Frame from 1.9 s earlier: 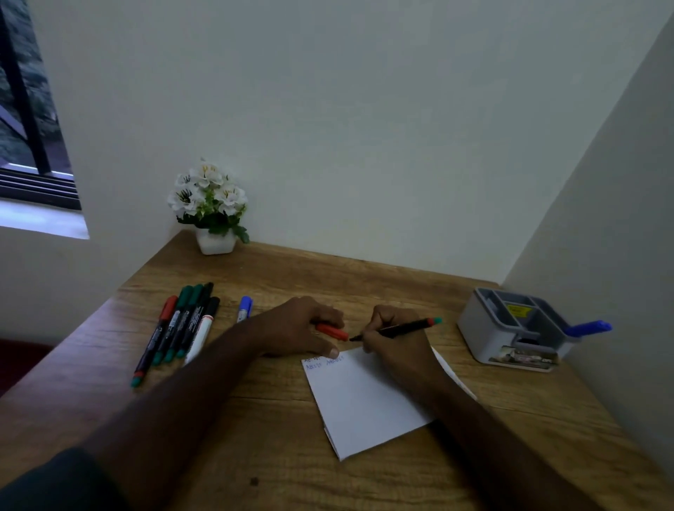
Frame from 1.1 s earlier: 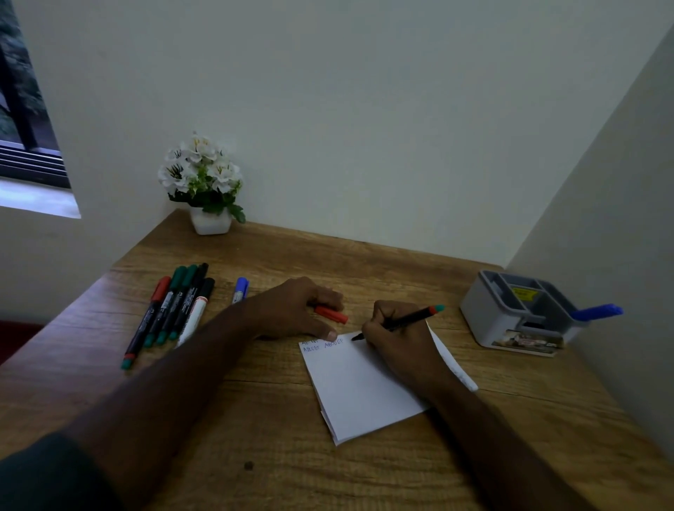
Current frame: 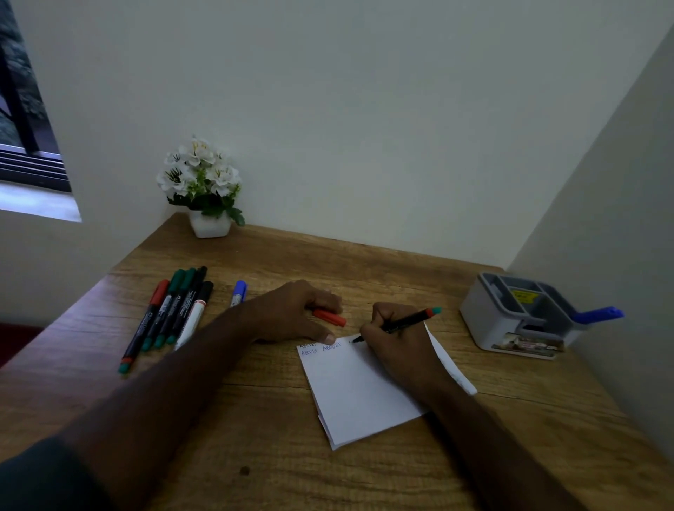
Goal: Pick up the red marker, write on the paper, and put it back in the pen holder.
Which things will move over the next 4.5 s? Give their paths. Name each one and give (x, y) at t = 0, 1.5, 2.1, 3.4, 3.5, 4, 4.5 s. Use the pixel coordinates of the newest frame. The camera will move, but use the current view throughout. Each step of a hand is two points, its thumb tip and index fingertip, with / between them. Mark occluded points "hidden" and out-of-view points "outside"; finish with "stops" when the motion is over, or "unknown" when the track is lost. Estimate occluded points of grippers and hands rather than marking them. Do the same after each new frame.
red marker with black barrel: (400, 323) (405, 323) (405, 322) (414, 319) stops
right hand: (366, 328)/(379, 342) (368, 326)/(383, 339) (370, 324)/(384, 337) (379, 323)/(397, 336) stops

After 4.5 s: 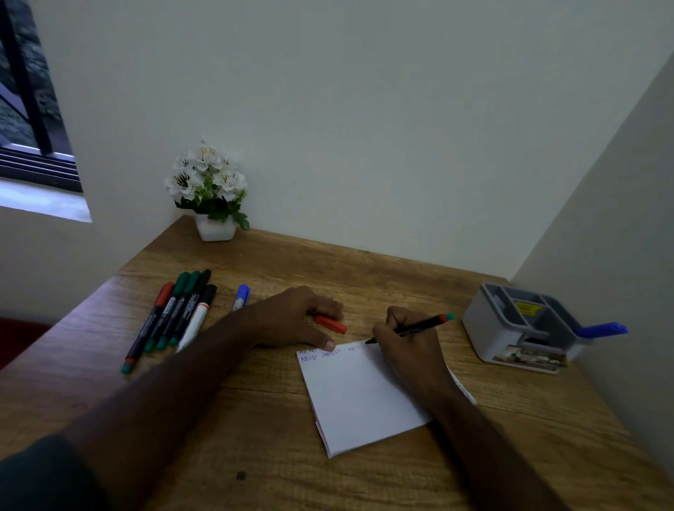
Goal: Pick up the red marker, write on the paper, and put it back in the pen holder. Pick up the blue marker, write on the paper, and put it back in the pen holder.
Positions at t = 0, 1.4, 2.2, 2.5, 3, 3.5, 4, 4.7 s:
red marker with black barrel: (414, 328) (423, 322) (413, 320) (414, 321) (462, 278) (619, 292) (600, 307) (579, 324)
red marker cap: (330, 323) (339, 304) (362, 315) (364, 317) (423, 295) (665, 275) (630, 297) (590, 322)
left hand: (334, 345)/(347, 308) (339, 306)/(346, 295) (361, 316)/(365, 311) (361, 319)/(364, 314) (405, 324)/(397, 311) (513, 310)/(497, 310) (529, 310)/(515, 313) (326, 302)/(306, 306)
right hand: (378, 331)/(393, 342) (396, 315)/(393, 322) (376, 312)/(387, 322) (379, 315)/(384, 326) (438, 287)/(426, 287) (643, 277)/(644, 280) (592, 301)/(599, 309) (357, 298)/(359, 309)

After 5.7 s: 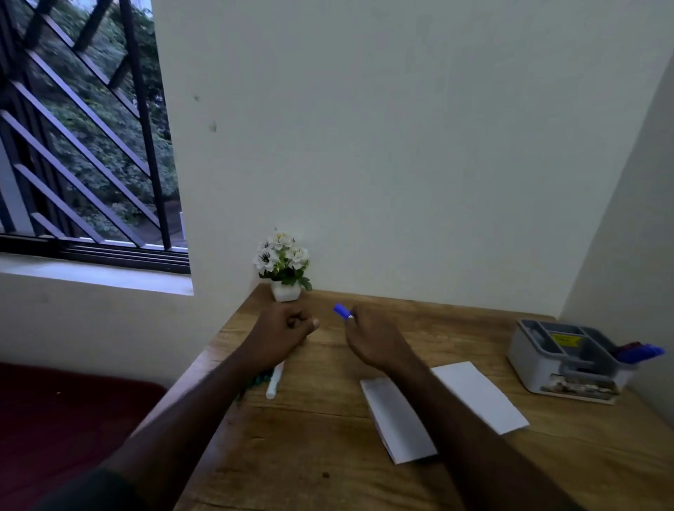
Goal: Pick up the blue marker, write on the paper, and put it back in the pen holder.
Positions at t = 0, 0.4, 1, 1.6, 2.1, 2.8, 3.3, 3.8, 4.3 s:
blue marker with black barrel: (351, 318) (416, 348) (470, 324) (474, 341) (466, 363) (460, 364) (461, 366) stops
blue marker cap: (341, 310) (365, 323) (400, 343) (399, 359) stops
left hand: (316, 320)/(309, 334) (410, 338)/(410, 337) (396, 337)/(404, 329) (416, 377)/(411, 356) stops
right hand: (349, 314)/(350, 325) (411, 346)/(412, 345) (467, 328)/(450, 319) (447, 323)/(437, 345) (437, 368)/(445, 376) (432, 367)/(443, 374) (433, 367)/(445, 374) stops

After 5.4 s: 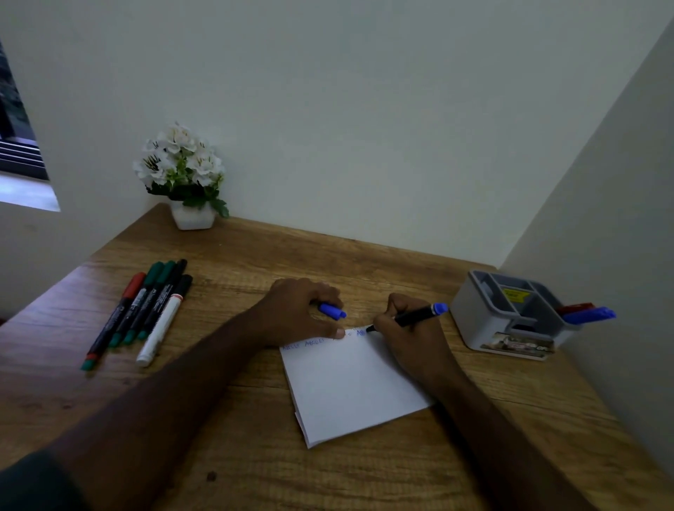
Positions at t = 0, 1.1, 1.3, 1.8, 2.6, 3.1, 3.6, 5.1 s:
blue marker with black barrel: (411, 317) (414, 316) (416, 314) (424, 314) (415, 317) (430, 315) (426, 312) (494, 241)
blue marker cap: (332, 311) (332, 311) (331, 310) (332, 310) (332, 310) (333, 308) (351, 293) (463, 281)
left hand: (345, 334)/(344, 300) (344, 331)/(344, 300) (343, 330)/(344, 300) (344, 329)/(345, 299) (347, 333)/(345, 301) (344, 316)/(343, 299) (349, 299)/(359, 285) (415, 286)/(416, 292)
right hand: (375, 318)/(393, 330) (380, 317)/(397, 330) (383, 314)/(398, 325) (392, 313)/(408, 326) (383, 317)/(399, 328) (396, 308)/(405, 320) (406, 300)/(405, 311) (473, 264)/(461, 260)

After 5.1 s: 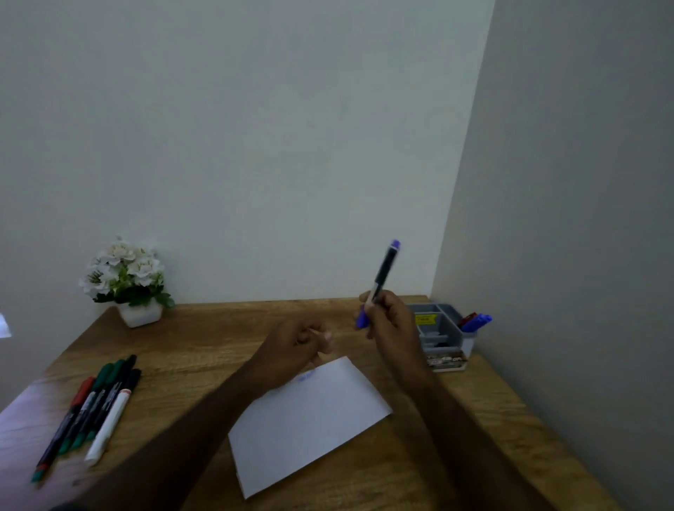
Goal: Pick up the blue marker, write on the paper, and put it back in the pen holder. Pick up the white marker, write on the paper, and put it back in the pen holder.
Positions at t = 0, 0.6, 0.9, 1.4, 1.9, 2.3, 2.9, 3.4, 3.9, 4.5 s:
blue marker with black barrel: (380, 282) (470, 300) (461, 316) stops
blue marker cap: (362, 319) (482, 281) (466, 305) (471, 312) stops
white marker: (113, 416) (113, 416) (113, 416) (113, 416) (113, 416) (122, 426) (251, 353) (292, 338) (329, 324) (346, 351)
black marker cap: (132, 379) (132, 379) (132, 379) (132, 379) (132, 379) (134, 377) (247, 352) (298, 344) (284, 346) (288, 371)
left hand: (329, 332)/(332, 337) (413, 314)/(408, 315) (410, 316)/(405, 313) (345, 327)/(339, 333) (98, 372)/(113, 375) (73, 393)/(82, 385) (230, 356)/(237, 351) (293, 343)/(301, 341) (274, 341)/(282, 340) (293, 389)/(290, 347)
right hand: (370, 303)/(361, 302) (471, 292)/(478, 290) (448, 312)/(456, 309) (360, 300)/(365, 310) (141, 392)/(150, 395) (104, 406)/(127, 380) (242, 358)/(250, 353) (295, 350)/(307, 354) (336, 335)/(314, 324) (323, 341)/(319, 359)

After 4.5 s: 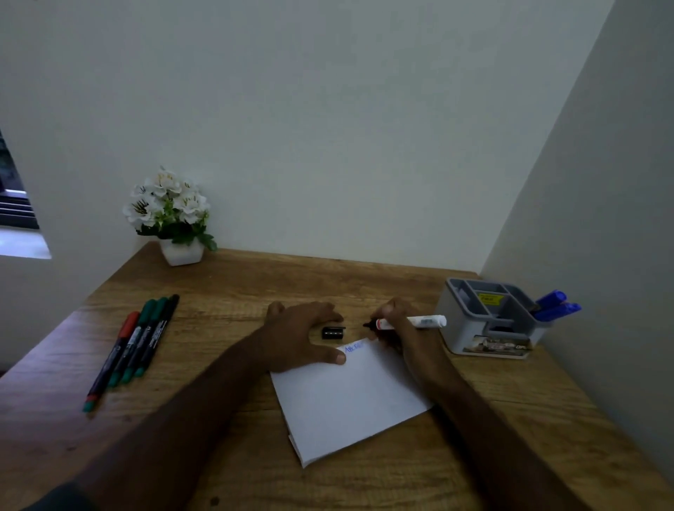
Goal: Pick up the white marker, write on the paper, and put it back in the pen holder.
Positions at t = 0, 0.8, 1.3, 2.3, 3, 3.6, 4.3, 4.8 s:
right hand: (384, 308)/(377, 327) (380, 329)/(387, 340) (378, 330)/(386, 341) (381, 329)/(389, 339) (383, 327)/(395, 339) (384, 326)/(397, 338) (387, 323)/(400, 338) (388, 322)/(403, 338)

